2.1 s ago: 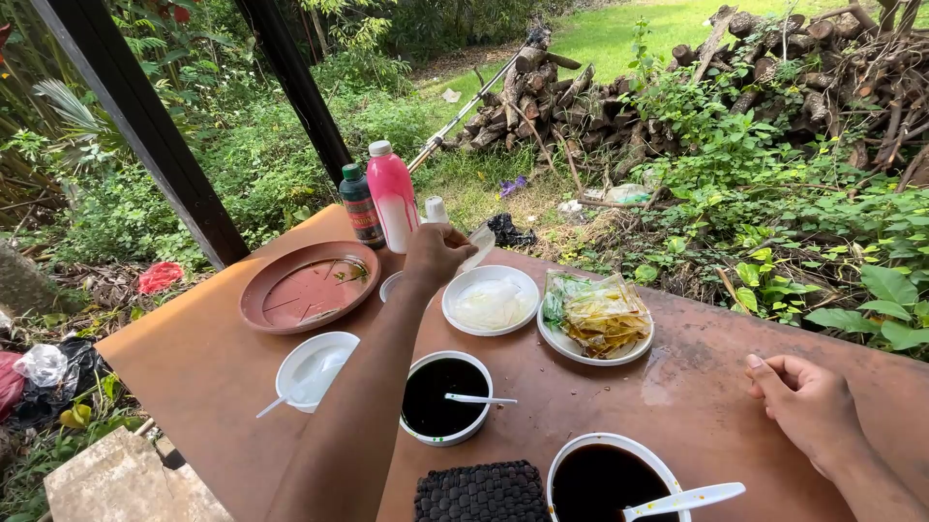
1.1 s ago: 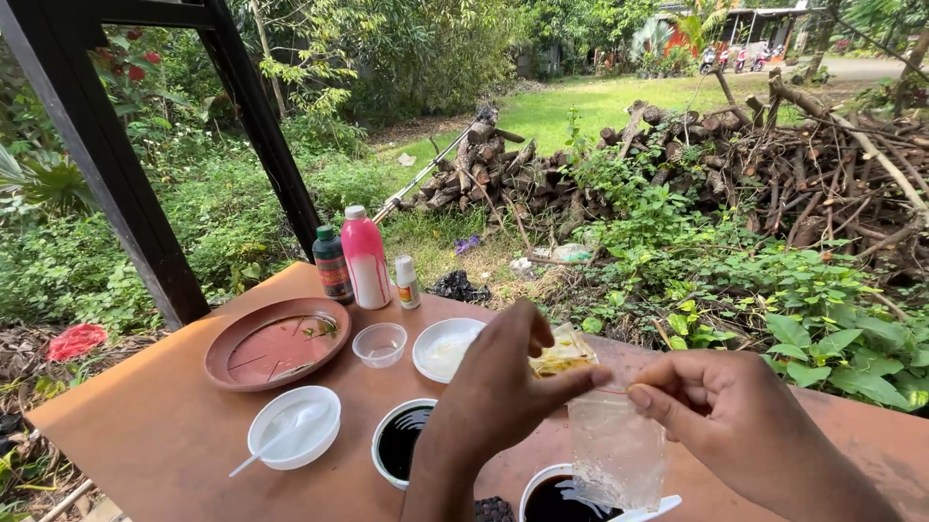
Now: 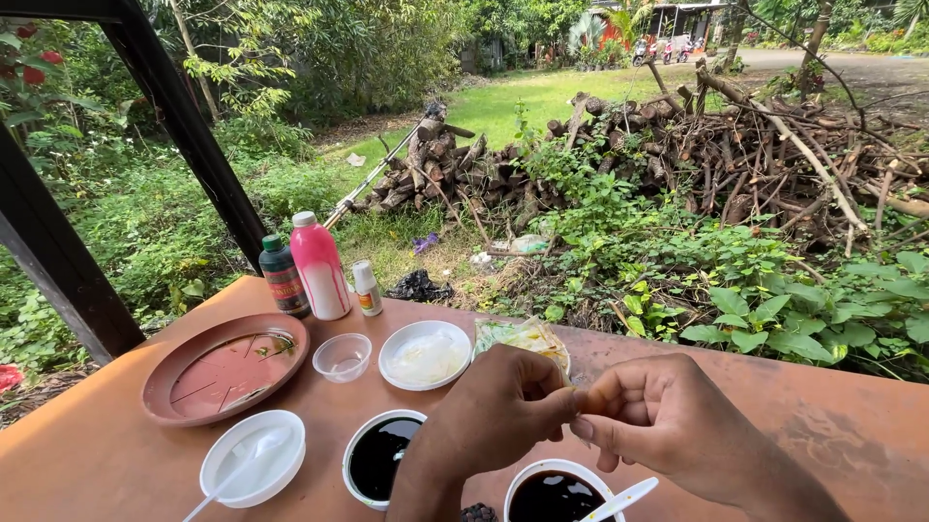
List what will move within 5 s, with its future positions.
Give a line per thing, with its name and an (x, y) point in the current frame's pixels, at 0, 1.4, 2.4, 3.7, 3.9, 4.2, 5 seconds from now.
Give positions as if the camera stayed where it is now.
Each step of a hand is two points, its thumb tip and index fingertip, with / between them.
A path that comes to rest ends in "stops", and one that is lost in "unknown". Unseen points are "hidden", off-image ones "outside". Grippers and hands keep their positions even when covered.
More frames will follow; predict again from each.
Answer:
small clear zip bag: (575, 409) (612, 412) (666, 407) (564, 520) outside (586, 506) (534, 478)
left hand: (580, 400)/(550, 432) (637, 484)/(612, 356) (664, 435)/(654, 378) outside/(543, 503) outside/(551, 508) outside/(567, 461) outside/(514, 456)
right hand: (574, 428)/(572, 422) (608, 412)/(596, 419) (665, 397)/(652, 376) (681, 425)/(659, 352) (697, 421)/(672, 350) (684, 439)/(654, 370) (571, 475)/(544, 418)

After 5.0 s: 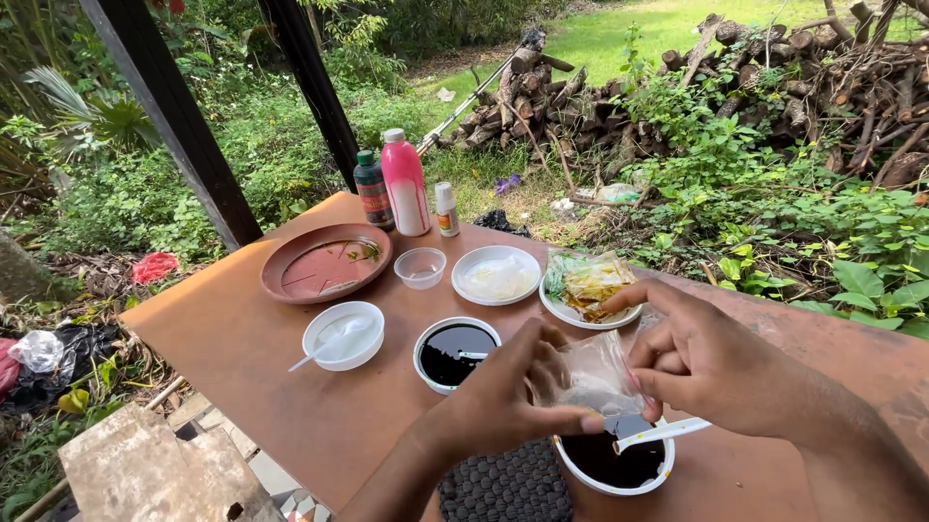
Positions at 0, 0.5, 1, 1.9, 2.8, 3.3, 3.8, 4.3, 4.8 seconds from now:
small clear zip bag: (588, 377) (585, 362) (583, 354) (608, 369) (544, 401) (547, 425) (553, 404) (548, 410) (553, 417)
left hand: (598, 428)/(571, 357) (561, 395)/(564, 384) (548, 367)/(551, 359) (632, 435)/(614, 322) (587, 438)/(532, 393) (584, 458)/(542, 419) (587, 434)/(552, 391) (578, 436)/(554, 387) (587, 446)/(560, 405)
right hand: (625, 382)/(606, 329) (631, 377)/(611, 310) (621, 378)/(611, 319) (618, 378)/(608, 344) (636, 380)/(642, 346) (679, 439)/(686, 433) (690, 406)/(666, 408) (712, 402)/(692, 404) (717, 407)/(696, 410)

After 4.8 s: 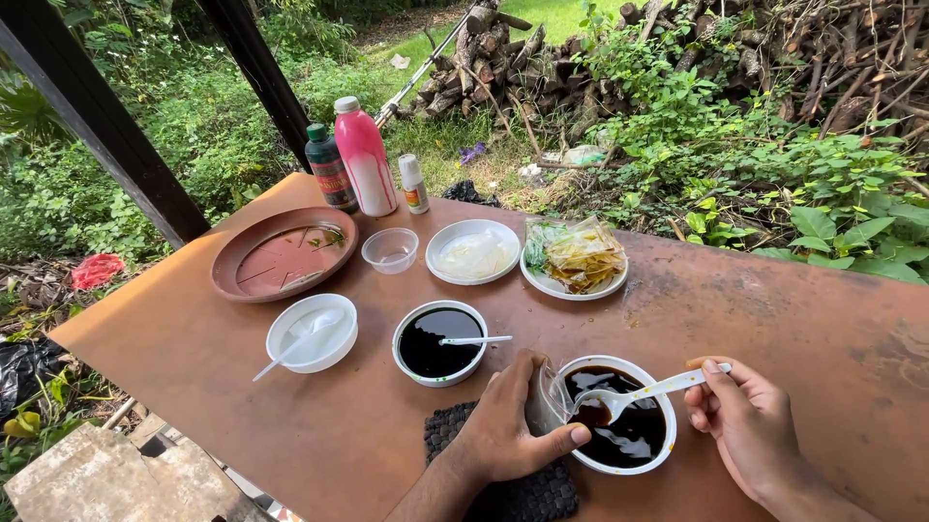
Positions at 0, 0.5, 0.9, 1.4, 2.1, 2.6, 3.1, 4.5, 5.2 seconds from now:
small clear zip bag: (547, 399) (551, 405) (553, 405) (558, 413) (569, 422) (578, 431) (588, 426) (556, 405) (558, 409)
white plastic spoon with yellow stains: (649, 390) (651, 392) (652, 393) (666, 383) (660, 385) (645, 403) (615, 445) (651, 391) (654, 392)
left hand: (587, 429)/(553, 383) (589, 438)/(562, 383) (589, 441)/(562, 385) (597, 448)/(562, 394) (611, 467)/(570, 399) (620, 465)/(579, 397) (619, 452)/(586, 398) (588, 430)/(559, 383) (590, 434)/(563, 386)
right hand: (709, 366)/(686, 370) (713, 366)/(690, 371) (712, 367)/(690, 371) (730, 356)/(714, 361) (730, 353)/(708, 359) (713, 370)/(692, 373) (660, 442)/(644, 434) (716, 363)/(693, 369) (718, 363)/(694, 371)

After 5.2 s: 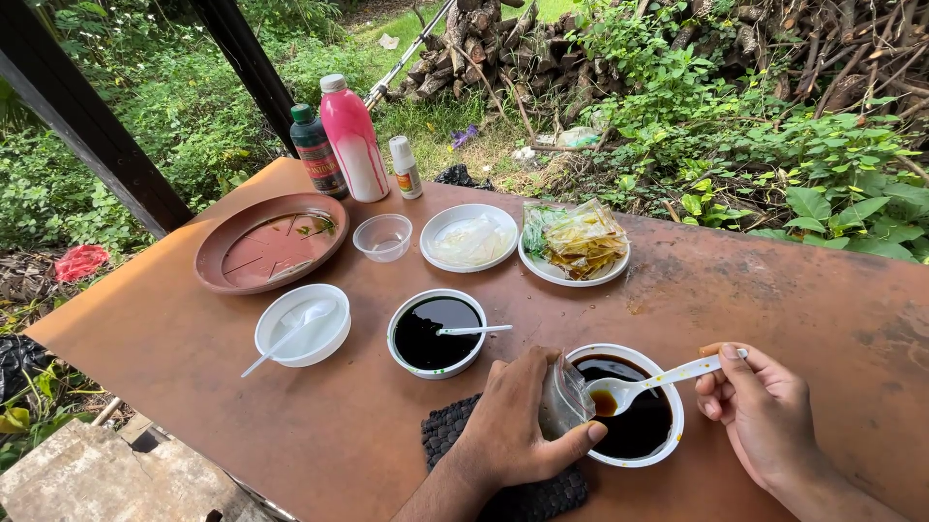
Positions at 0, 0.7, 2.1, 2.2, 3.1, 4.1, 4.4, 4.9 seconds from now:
small clear zip bag: (563, 402) (567, 406) (593, 424) (592, 424) (570, 400) (573, 404) (575, 409) (580, 416)
white plastic spoon with yellow stains: (659, 380) (668, 374) (645, 435) (642, 436) (667, 373) (666, 382) (670, 382) (687, 366)
left hand: (597, 428)/(567, 377) (601, 436)/(571, 378) (631, 453)/(591, 387) (630, 455)/(591, 388) (607, 426)/(568, 369) (607, 433)/(571, 370) (610, 444)/(572, 380) (615, 451)/(579, 389)
right hand: (725, 349)/(700, 358) (736, 343)/(717, 351) (692, 433)/(673, 422) (689, 434)/(671, 420) (738, 344)/(710, 351) (733, 346)/(705, 361) (737, 344)/(714, 359) (765, 324)/(738, 334)

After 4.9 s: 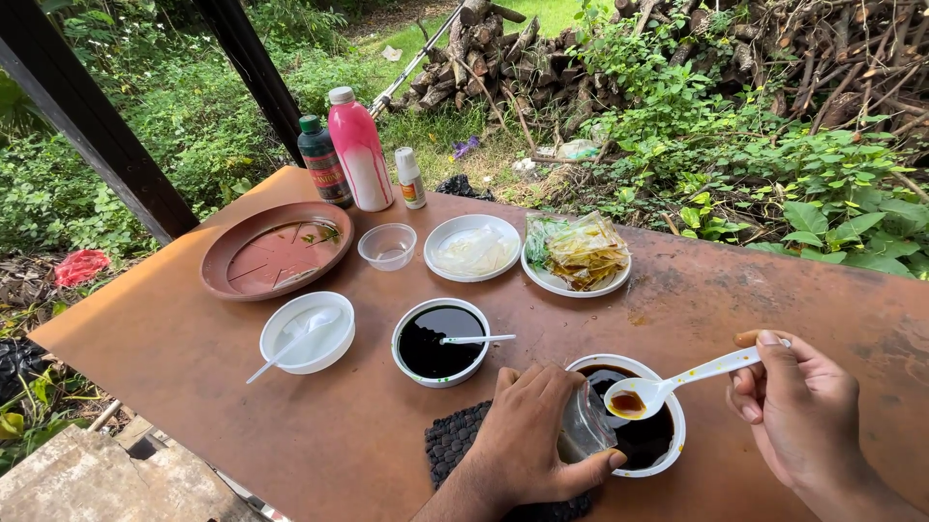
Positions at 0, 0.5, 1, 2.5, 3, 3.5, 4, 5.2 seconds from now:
white plastic spoon with yellow stains: (688, 377) (675, 390) (644, 442) (664, 394) (666, 396) (668, 395) (684, 378) (655, 423)
left hand: (618, 459)/(582, 398) (623, 465)/(585, 401) (631, 463)/(591, 395) (612, 438)/(573, 381) (611, 440)/(574, 382) (614, 451)/(576, 391) (620, 459)/(580, 398) (627, 462)/(594, 396)
right hand: (764, 336)/(738, 345) (748, 347)/(717, 355) (695, 426)/(672, 419) (734, 358)/(703, 373) (735, 358)/(703, 372) (734, 354)/(710, 372) (763, 334)/(733, 348) (707, 402)/(678, 404)

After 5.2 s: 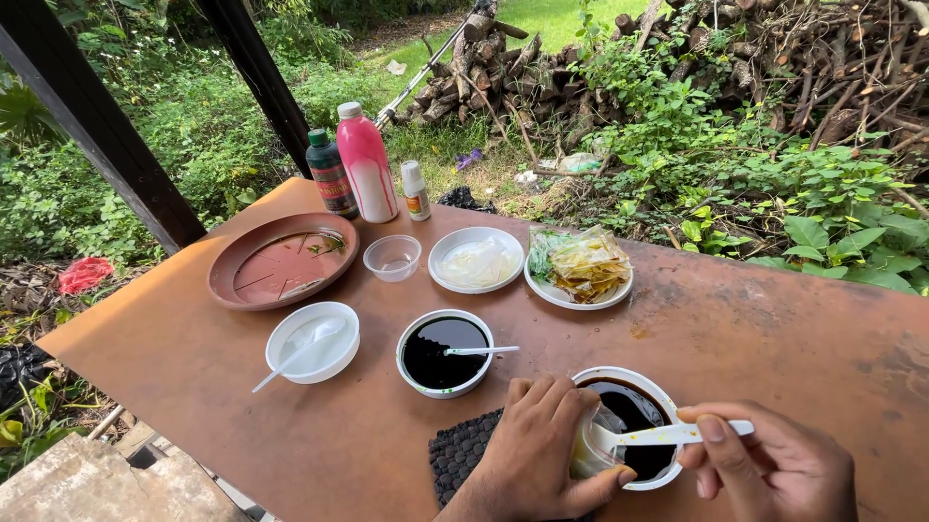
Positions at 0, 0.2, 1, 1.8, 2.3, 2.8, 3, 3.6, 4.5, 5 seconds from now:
small clear zip bag: (597, 442) (587, 438) (580, 421) (581, 425) (582, 425) (583, 429) (585, 430) (594, 443) (589, 432) (587, 428)
white plastic spoon with yellow stains: (658, 435) (686, 389) (666, 403) (671, 406) (669, 406) (674, 404) (687, 387) (680, 410) (695, 392) (670, 403)
left hand: (630, 473)/(597, 407) (623, 463)/(584, 404) (612, 445)/(573, 399) (615, 455)/(576, 398) (616, 456)/(578, 401) (614, 461)/(579, 401) (616, 461)/(581, 403) (629, 472)/(589, 414) (627, 460)/(582, 404) (624, 459)/(582, 399)
right hand: (708, 414)/(680, 416) (763, 354)/(732, 364) (729, 369)/(701, 383) (730, 366)/(707, 386) (735, 366)/(708, 384) (738, 362)/(715, 381) (759, 347)/(733, 363) (749, 369)/(719, 383) (783, 356)/(748, 367) (737, 364)/(707, 383)

